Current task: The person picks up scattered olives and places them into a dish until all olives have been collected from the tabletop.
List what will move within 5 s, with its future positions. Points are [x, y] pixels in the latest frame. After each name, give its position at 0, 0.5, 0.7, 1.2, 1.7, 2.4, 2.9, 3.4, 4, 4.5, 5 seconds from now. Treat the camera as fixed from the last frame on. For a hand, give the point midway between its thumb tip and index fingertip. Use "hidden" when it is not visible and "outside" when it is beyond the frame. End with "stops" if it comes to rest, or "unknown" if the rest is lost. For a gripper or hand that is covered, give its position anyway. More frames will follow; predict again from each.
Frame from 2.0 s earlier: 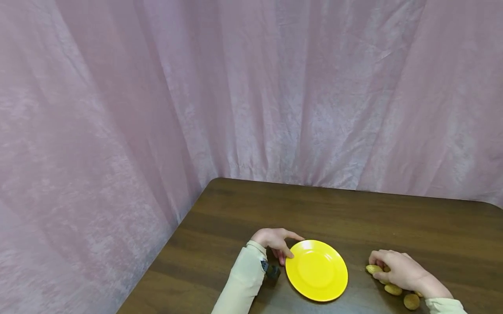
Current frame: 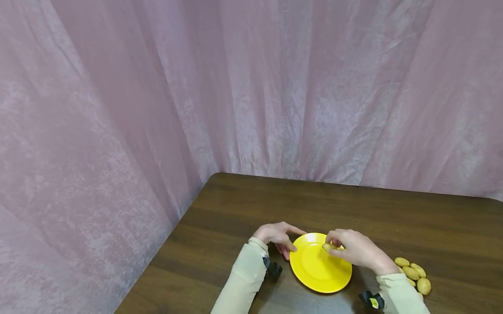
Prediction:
yellow-green olive: [329, 248] [327, 257] stops
yellow-green olive: [395, 269] [395, 269] [395, 269] [395, 269] [395, 269] [395, 269] [395, 269] [395, 267] [384, 247] [380, 238] [362, 237]
right hand: [323, 251] [323, 259] [323, 260] [325, 254] [345, 253] [374, 261] [389, 263] [389, 264] [376, 250] [372, 237] [356, 239]

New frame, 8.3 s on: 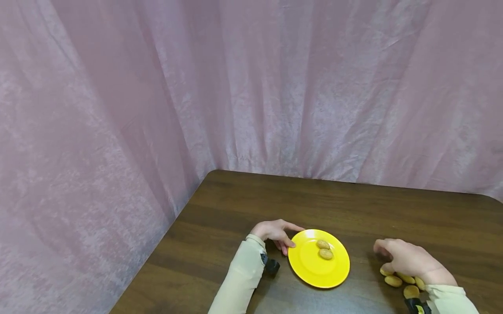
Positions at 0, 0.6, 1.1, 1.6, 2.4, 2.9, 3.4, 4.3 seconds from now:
yellow-green olive: [386, 270] [385, 272] [380, 264] [371, 248] [360, 239] [341, 236] [328, 233] [320, 242]
right hand: [373, 261] [374, 268] [369, 262] [362, 250] [353, 239] [334, 236] [322, 233] [314, 244]

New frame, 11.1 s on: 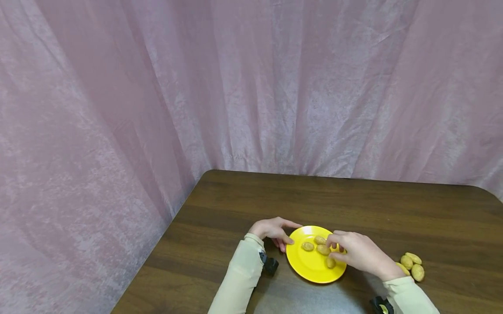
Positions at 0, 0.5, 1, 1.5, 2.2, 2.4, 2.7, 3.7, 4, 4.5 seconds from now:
yellow-green olive: [406, 262] [406, 262] [406, 262] [406, 262] [402, 255] [398, 248] [391, 240] [355, 233] [343, 235] [326, 245]
right hand: [324, 254] [346, 247] [378, 245] [404, 253] [395, 256] [389, 249] [382, 240] [348, 234] [336, 237] [320, 246]

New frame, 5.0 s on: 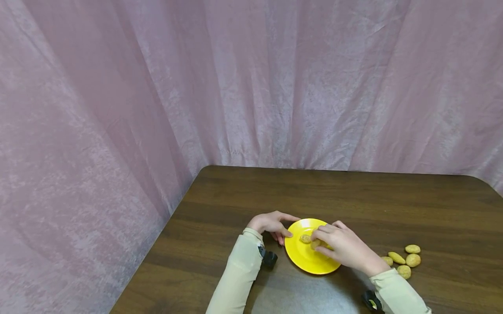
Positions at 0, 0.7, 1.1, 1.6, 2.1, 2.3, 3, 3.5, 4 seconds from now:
yellow-green olive: [316, 245] [319, 258] stops
yellow-green olive: [387, 261] [387, 261] [387, 261] [387, 261] [387, 261] [387, 263] [374, 255] [348, 242] [316, 239]
right hand: [309, 245] [324, 238] [340, 235] [362, 237] [375, 261] [379, 265] [367, 257] [342, 244] [312, 240]

